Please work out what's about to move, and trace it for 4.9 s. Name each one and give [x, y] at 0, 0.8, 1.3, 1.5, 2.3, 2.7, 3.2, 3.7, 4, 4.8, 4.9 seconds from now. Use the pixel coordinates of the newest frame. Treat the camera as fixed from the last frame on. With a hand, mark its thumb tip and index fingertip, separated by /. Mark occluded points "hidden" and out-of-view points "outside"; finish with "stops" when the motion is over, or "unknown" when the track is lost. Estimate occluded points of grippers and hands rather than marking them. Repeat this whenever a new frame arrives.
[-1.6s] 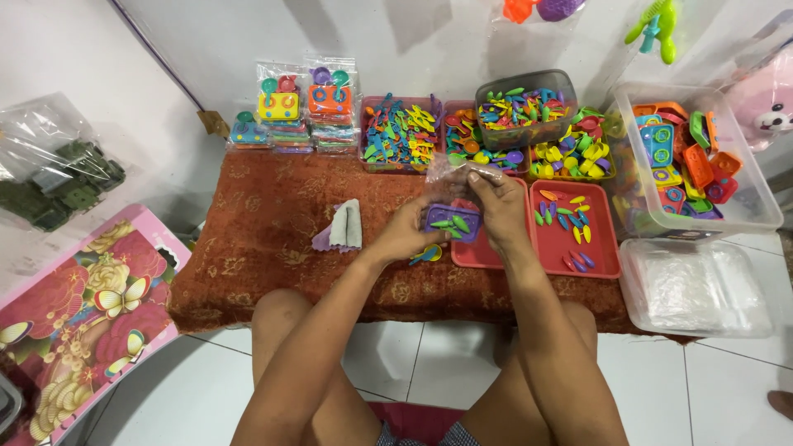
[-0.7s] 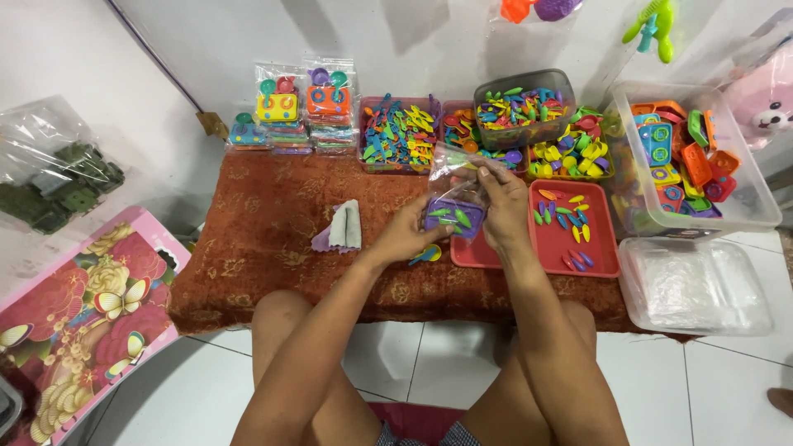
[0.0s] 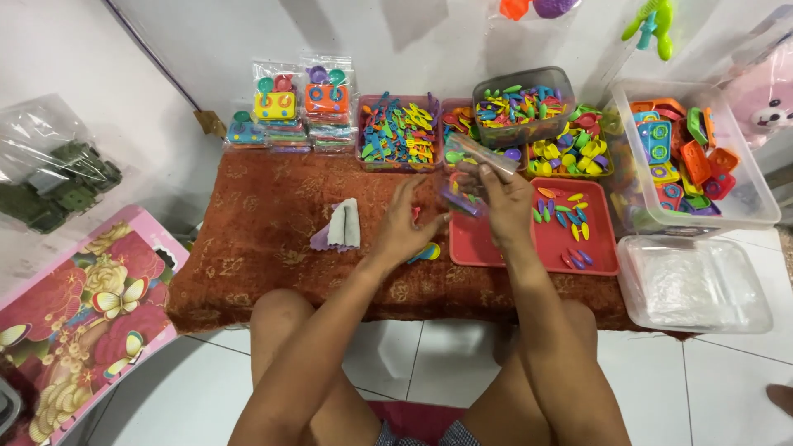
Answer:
clear plastic bag with purple toy stove: [471, 180] [405, 200] [387, 198] [379, 194] [366, 189] [365, 185] [359, 179] [362, 185] [369, 182] [398, 207] [393, 190]
blue toy cutlery set: [421, 254] [421, 254] [421, 254] [421, 254] [411, 205] [404, 206] [414, 215] stops
left hand: [448, 219]/[426, 176] [400, 179]/[409, 173] [382, 179]/[382, 175] [370, 165]/[379, 170] [357, 168]/[370, 181] [354, 161]/[368, 163] [351, 162]/[363, 153] [350, 162]/[361, 148] [401, 179]/[415, 181] [385, 172]/[380, 153] [387, 174]/[385, 156]
right hand: [484, 166]/[476, 157] [443, 207]/[444, 191] [425, 256]/[421, 233] [422, 256]/[423, 248] [415, 236]/[415, 227] [417, 228]/[417, 222] [424, 248]/[421, 241] [416, 231]/[415, 216] [395, 241]/[398, 199] [415, 216]/[402, 199] [412, 217]/[400, 200]

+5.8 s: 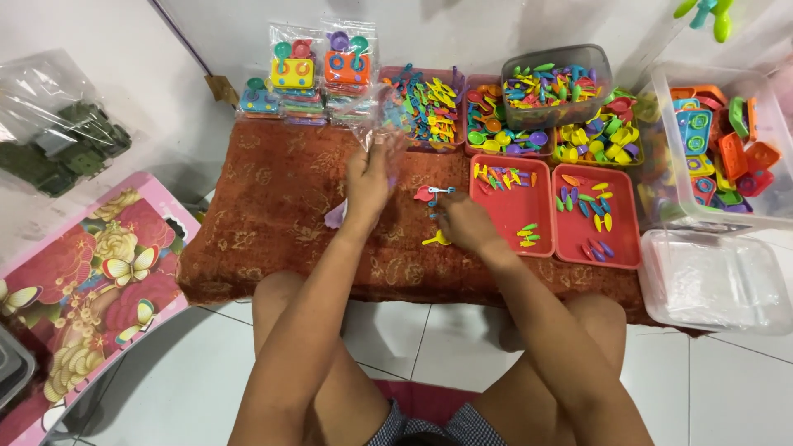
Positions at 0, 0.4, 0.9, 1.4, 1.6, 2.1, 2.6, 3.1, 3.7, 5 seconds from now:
clear plastic bag with purple toy stove: [382, 149] [394, 170] [393, 161] [445, 165] [447, 181] [432, 198] [430, 200] [434, 192] [439, 197] [443, 196]
blue toy cutlery set: [436, 199] [436, 196] [433, 198] [465, 183] [465, 178] [462, 192] [498, 156] [491, 142] [485, 146] [474, 170]
left hand: [377, 141]/[394, 131] [387, 141]/[398, 138] [385, 143]/[393, 127] [447, 199]/[449, 142] [471, 199]/[449, 139] [434, 161]/[432, 142] [424, 157]/[423, 152] [435, 157]/[433, 152] [441, 168]/[444, 159] [444, 180]/[438, 153]
right hand: [442, 218]/[439, 205] [429, 219]/[427, 206] [428, 211]/[431, 197] [439, 185]/[453, 168] [468, 168]/[464, 171] [464, 176]/[462, 178] [503, 158]/[507, 139] [511, 152]/[524, 137] [486, 155]/[491, 138] [476, 156]/[502, 118]

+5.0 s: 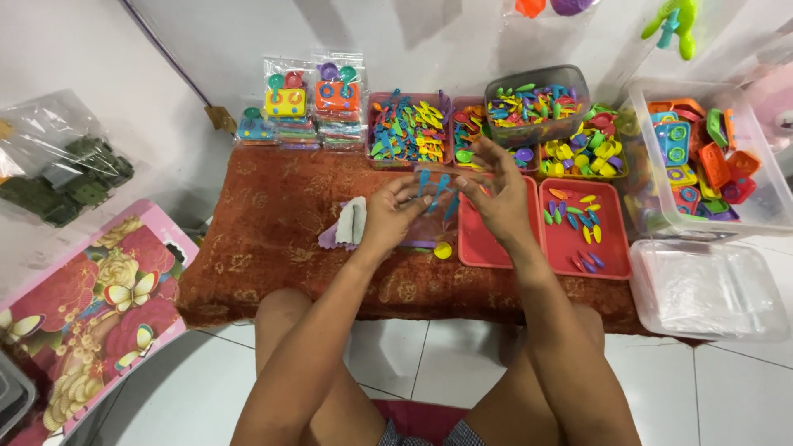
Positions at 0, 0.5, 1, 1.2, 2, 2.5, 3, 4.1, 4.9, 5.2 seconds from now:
clear plastic bag with purple toy stove: [429, 217] [438, 234] [451, 327] [449, 352] [450, 367] [452, 354] [449, 351] [459, 355] [472, 344] [471, 340]
blue toy cutlery set: [439, 195] [441, 208] [463, 280] [452, 317] [450, 359] [449, 350] [447, 343] [457, 348] [462, 370] [457, 366]
left hand: [429, 201]/[424, 176] [445, 248]/[429, 196] [452, 344]/[456, 326] [448, 366]/[460, 347] [444, 397]/[449, 364] [442, 385]/[453, 360] [438, 374]/[445, 357] [425, 354]/[457, 355] [441, 367]/[461, 369] [433, 353]/[459, 355]
right hand: [457, 178]/[481, 141] [462, 203]/[460, 188] [493, 273]/[489, 256] [486, 302]/[482, 275] [470, 334]/[467, 316] [463, 343]/[462, 329] [464, 344]/[466, 328] [472, 344]/[479, 332] [463, 348]/[471, 336] [464, 335]/[469, 331]

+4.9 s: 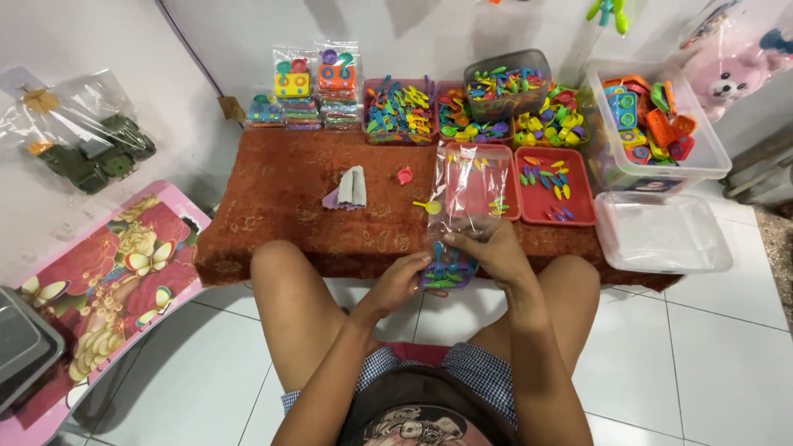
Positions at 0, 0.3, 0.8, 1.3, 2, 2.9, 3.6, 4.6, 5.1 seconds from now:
clear plastic bag with purple toy stove: [455, 238] [454, 237] [451, 231] [445, 233] [446, 228] [412, 210] [351, 198] [370, 209] [421, 244]
blue toy cutlery set: [447, 260] [443, 259] [440, 248] [439, 253] [437, 247] [418, 226] hidden hidden hidden
yellow toy frying pan: [431, 207] [431, 207] [431, 207] [431, 207] [431, 207] [431, 207] [431, 207] [419, 222] [460, 191]
left hand: [430, 256]/[447, 262] [423, 248]/[445, 254] [439, 261]/[446, 241] [445, 272]/[445, 244] [445, 262]/[443, 250] [418, 203]/[393, 189] [353, 199]/[358, 187] [370, 206]/[380, 198] [417, 242]/[434, 239]
right hand: [447, 241]/[454, 234] [448, 232]/[452, 231] [445, 227]/[449, 215] [471, 197]/[453, 196] [461, 206]/[448, 201] [428, 224]/[431, 219] [419, 214]/[417, 209] [421, 232]/[420, 229] [468, 197]/[461, 185]

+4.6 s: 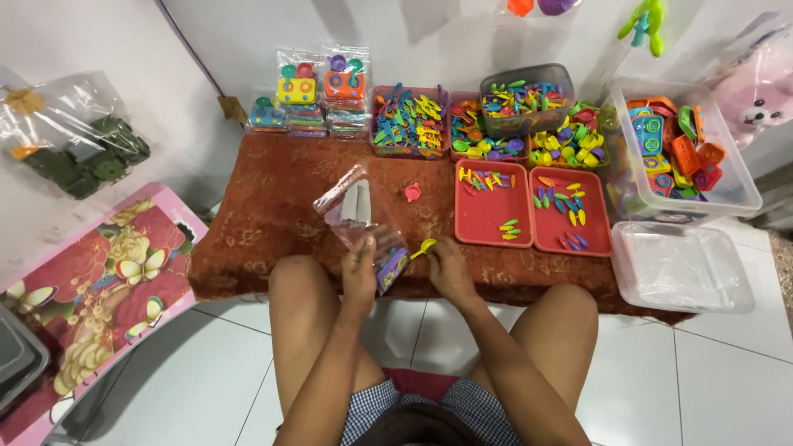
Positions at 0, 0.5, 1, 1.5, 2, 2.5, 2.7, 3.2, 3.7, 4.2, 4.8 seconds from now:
clear plastic bag with purple toy stove: [374, 238] [428, 283] [438, 299] [445, 301] [444, 305] [450, 299] [451, 292] [418, 259] [397, 247] [423, 268] [445, 278]
yellow toy frying pan: [426, 245] [473, 224] [464, 239] [463, 266] [454, 283] [467, 268] [464, 272] [424, 271] [403, 264] [433, 277] [451, 296]
small red toy pot: [413, 192] [413, 192] [413, 192] [413, 192] [413, 192] [413, 192] [413, 192] [413, 192] [403, 197] [449, 220] [478, 255]
left hand: [375, 236]/[386, 225] [424, 281]/[442, 277] [439, 297]/[453, 299] [446, 304]/[458, 304] [445, 303]/[456, 294] [453, 325]/[462, 294] [448, 319]/[458, 296] [415, 287]/[417, 267] [397, 269]/[402, 252] [413, 273]/[433, 256] [420, 290]/[432, 284]
right hand: [428, 256]/[427, 253] [482, 233]/[475, 219] [452, 256]/[459, 229] [464, 261]/[464, 254] [464, 257]/[474, 217] [467, 252]/[461, 242] [469, 247]/[461, 237] [444, 206]/[436, 204] [405, 207]/[405, 204] [443, 227]/[443, 233] [457, 292]/[474, 263]

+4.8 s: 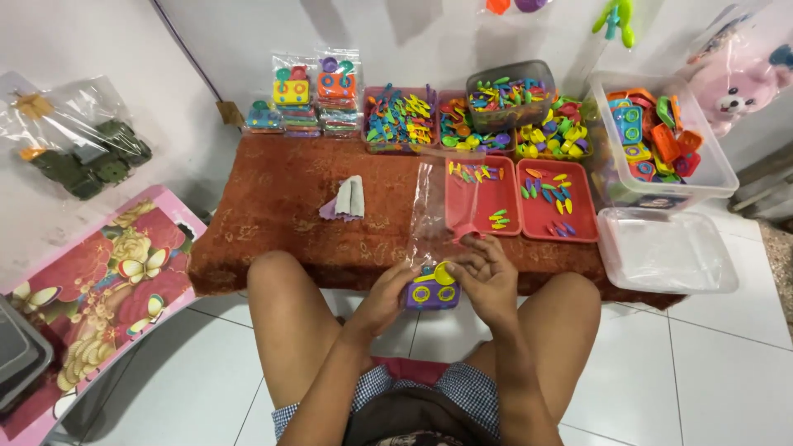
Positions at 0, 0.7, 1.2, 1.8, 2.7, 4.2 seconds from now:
yellow toy frying pan: [442, 274] [440, 272] [446, 270] [444, 285] [451, 292] [451, 267]
small red toy pot: [466, 233] [458, 239] [461, 239] [496, 206] [456, 215] [450, 247]
left hand: [413, 270]/[424, 265] [415, 266]/[429, 265] [428, 285]/[434, 273] [434, 299]/[440, 277] [432, 302]/[441, 283] [434, 281]/[438, 257]
right hand: [447, 269]/[463, 242] [445, 268]/[453, 248] [455, 262]/[458, 247] [485, 221]/[486, 210] [466, 227]/[479, 217] [497, 218]/[513, 166]

